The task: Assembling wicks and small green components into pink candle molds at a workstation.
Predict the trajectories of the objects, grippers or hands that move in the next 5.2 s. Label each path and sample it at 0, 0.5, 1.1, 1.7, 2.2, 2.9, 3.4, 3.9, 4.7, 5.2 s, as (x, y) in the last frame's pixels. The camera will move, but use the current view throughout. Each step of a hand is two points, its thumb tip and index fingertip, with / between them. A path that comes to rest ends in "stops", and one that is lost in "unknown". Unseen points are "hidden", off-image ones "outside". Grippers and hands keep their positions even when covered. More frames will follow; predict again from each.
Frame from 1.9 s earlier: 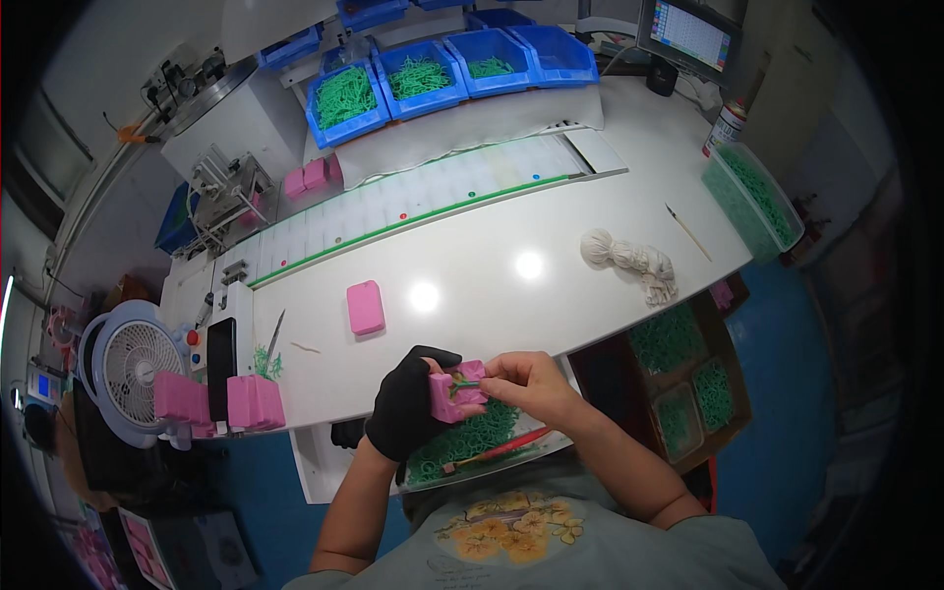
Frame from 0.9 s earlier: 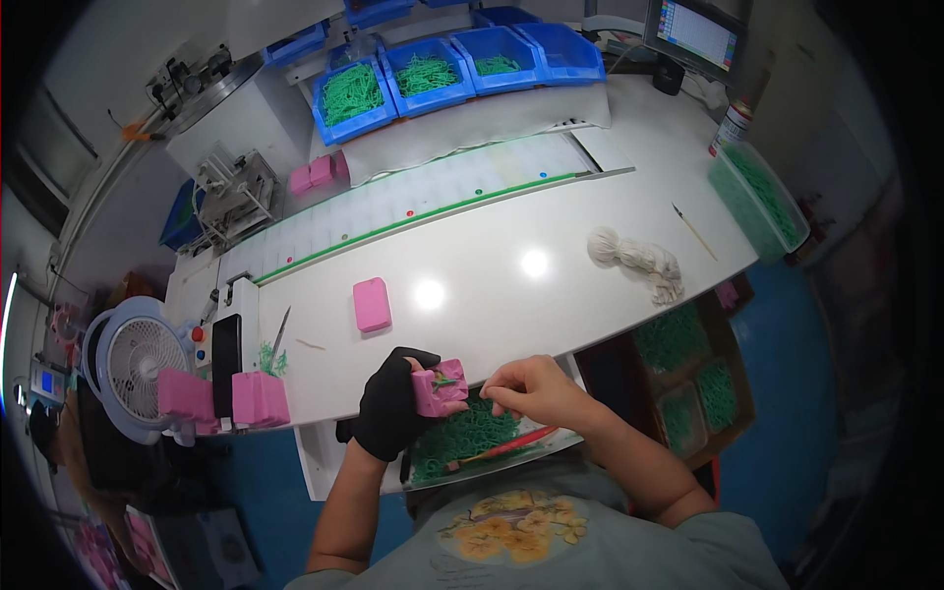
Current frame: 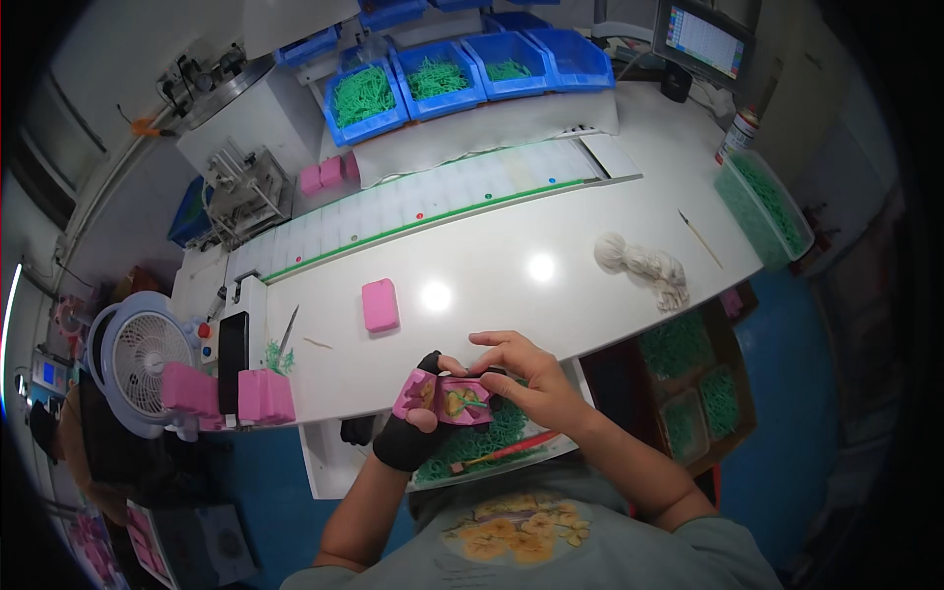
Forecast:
pink rubber mold: (445, 398) (452, 407) (421, 368) (429, 366) (436, 368) (441, 372) (444, 362) (450, 355) stops
small green wax ring piece: (466, 398) (468, 411) (449, 363) (454, 358) (457, 361) (467, 353) (485, 343) (477, 363) (468, 385) (475, 385)
left hand: (399, 419)/(462, 375) (453, 437)/(473, 372) (405, 391)/(429, 326) (411, 381)/(440, 329) (430, 379)/(441, 333) (440, 381)/(447, 347) (478, 386)/(420, 337) (462, 376)/(458, 366) (464, 395)/(464, 378) (470, 397)/(467, 374)
right hand: (483, 385)/(482, 388) (489, 384)/(495, 383) (460, 383)/(459, 374) (471, 358)/(475, 359) (468, 369)/(476, 371) (480, 356)/(483, 364) (503, 336)/(494, 348) (493, 361)/(485, 369) (482, 385)/(484, 382) (494, 378)/(490, 380)

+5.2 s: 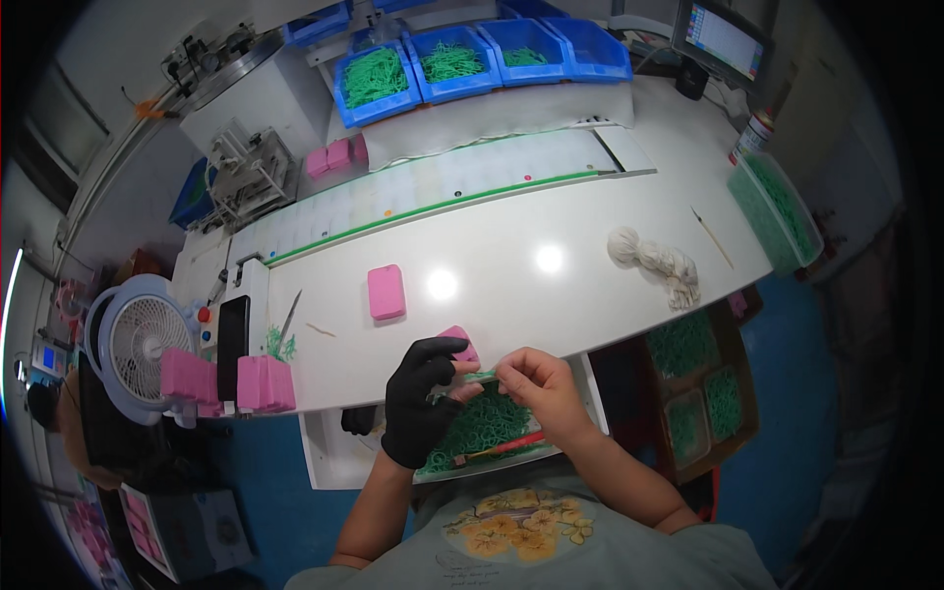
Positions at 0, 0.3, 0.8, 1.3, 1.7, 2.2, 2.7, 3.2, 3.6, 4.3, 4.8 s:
pink rubber mold: (459, 347) (459, 347) (459, 347) (459, 347) (459, 347) (435, 353) (436, 359) (456, 345) (457, 349) (433, 368) (473, 369)
white cloth powder pouch: (656, 261) (656, 261) (656, 261) (656, 261) (656, 261) (656, 261) (656, 261) (578, 279) (480, 324) (567, 282) (601, 296)
left hand: (476, 390)/(474, 366) (474, 390)/(474, 369) (487, 393)/(472, 356) (475, 391)/(473, 370) (490, 389)/(479, 356) (436, 387)/(419, 331) (434, 385)/(423, 340) (467, 369)/(429, 337) (467, 372)/(427, 339) (389, 343)/(439, 340) (471, 356)/(455, 335)
right hand: (501, 370)/(497, 372) (500, 372)/(494, 378) (503, 370)/(496, 372) (497, 379)/(495, 374) (516, 367)/(513, 363) (787, 253)/(787, 252) (761, 193)/(760, 191) (587, 304)/(591, 266) (518, 353)/(496, 326) (586, 303)/(576, 278) (496, 354)/(493, 357)

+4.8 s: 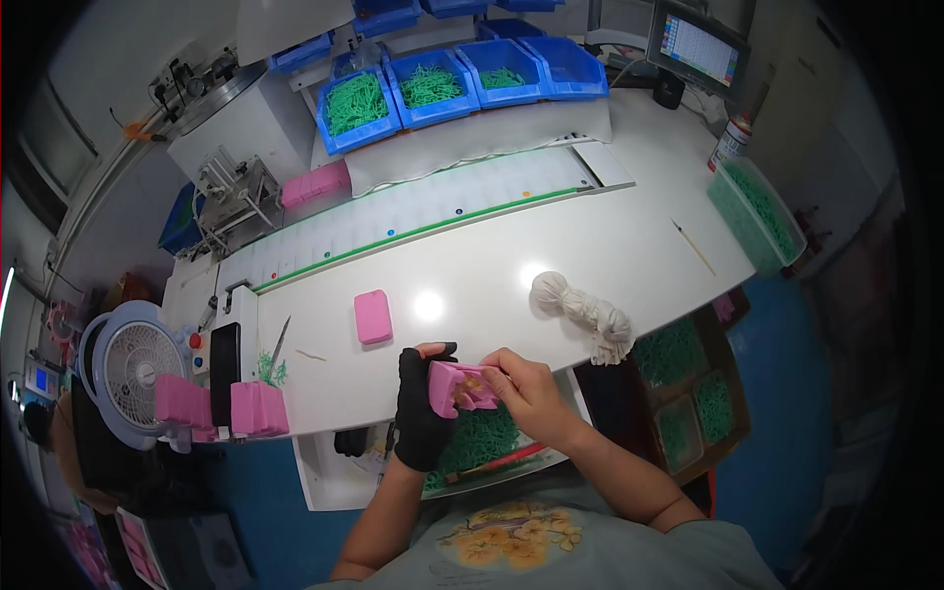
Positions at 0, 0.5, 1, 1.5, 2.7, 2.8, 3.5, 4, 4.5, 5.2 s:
pink rubber mold: (462, 388) (458, 394) (461, 391) (453, 371) (493, 376) (491, 399) (461, 391) (501, 374) (394, 230) (309, 223)
white cloth powder pouch: (584, 311) (584, 311) (584, 311) (584, 311) (584, 311) (584, 311) (584, 311) (584, 311) (584, 311) (633, 260)
left hand: (459, 375)/(443, 356) (463, 378)/(446, 368) (465, 374)/(449, 368) (444, 365)/(435, 355) (506, 414)/(475, 358) (488, 412)/(470, 362) (448, 390)/(454, 382) (504, 423)/(512, 370) (406, 271)/(391, 222) (341, 252)/(312, 215)
right hand: (483, 372)/(481, 375) (475, 377)/(472, 383) (471, 365)/(476, 372) (478, 369)/(475, 361) (500, 363)/(500, 357) (494, 384)/(484, 372) (470, 404)/(472, 376) (491, 393)/(490, 372) (589, 300)/(591, 280) (648, 278)/(650, 247)

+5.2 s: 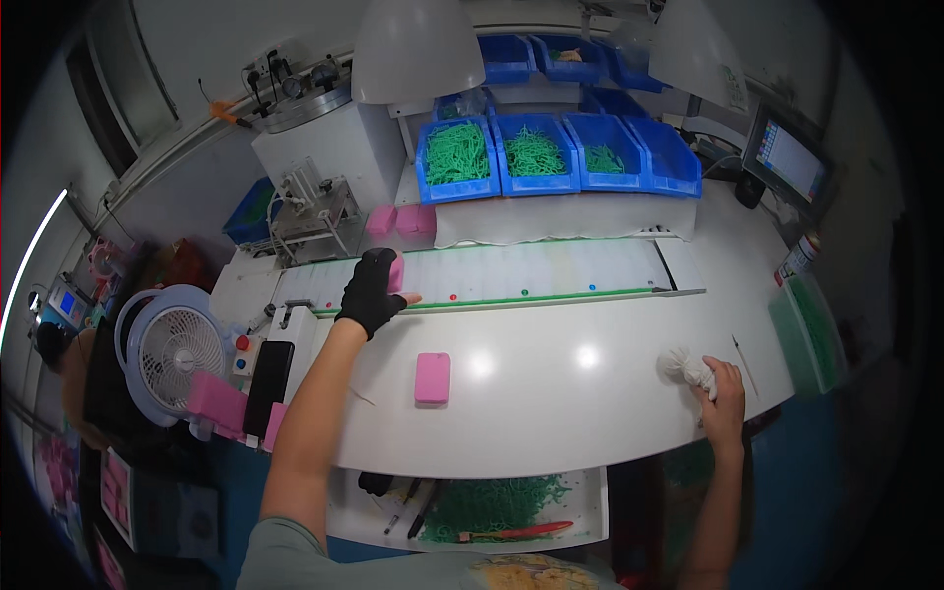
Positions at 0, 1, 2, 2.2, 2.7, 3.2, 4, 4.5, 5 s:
pink rubber mold: (394, 273) (338, 301) hidden hidden hidden hidden hidden hidden hidden
pink rubber mold: (432, 378) (519, 436) (520, 462) (510, 465) (503, 470) (491, 472) (478, 475) (478, 481) (468, 464)
white cloth powder pouch: (690, 373) (706, 390) stops
left hand: (414, 299)/(393, 254) (524, 466)/(512, 434) (536, 501)/(519, 457) (528, 491)/(500, 450) (520, 490)/(496, 459) (508, 495)/(485, 463) (495, 509)/(464, 468) (498, 514)/(465, 472) (492, 497)/(464, 455)
right hand: (699, 391)/(708, 362) (536, 450)/(524, 429) (554, 448)/(528, 445) (540, 452)/(516, 451) (532, 468)/(527, 466) (531, 476)/(525, 475) (528, 482)/(528, 472) (528, 483)/(528, 478) (552, 480)/(544, 483)

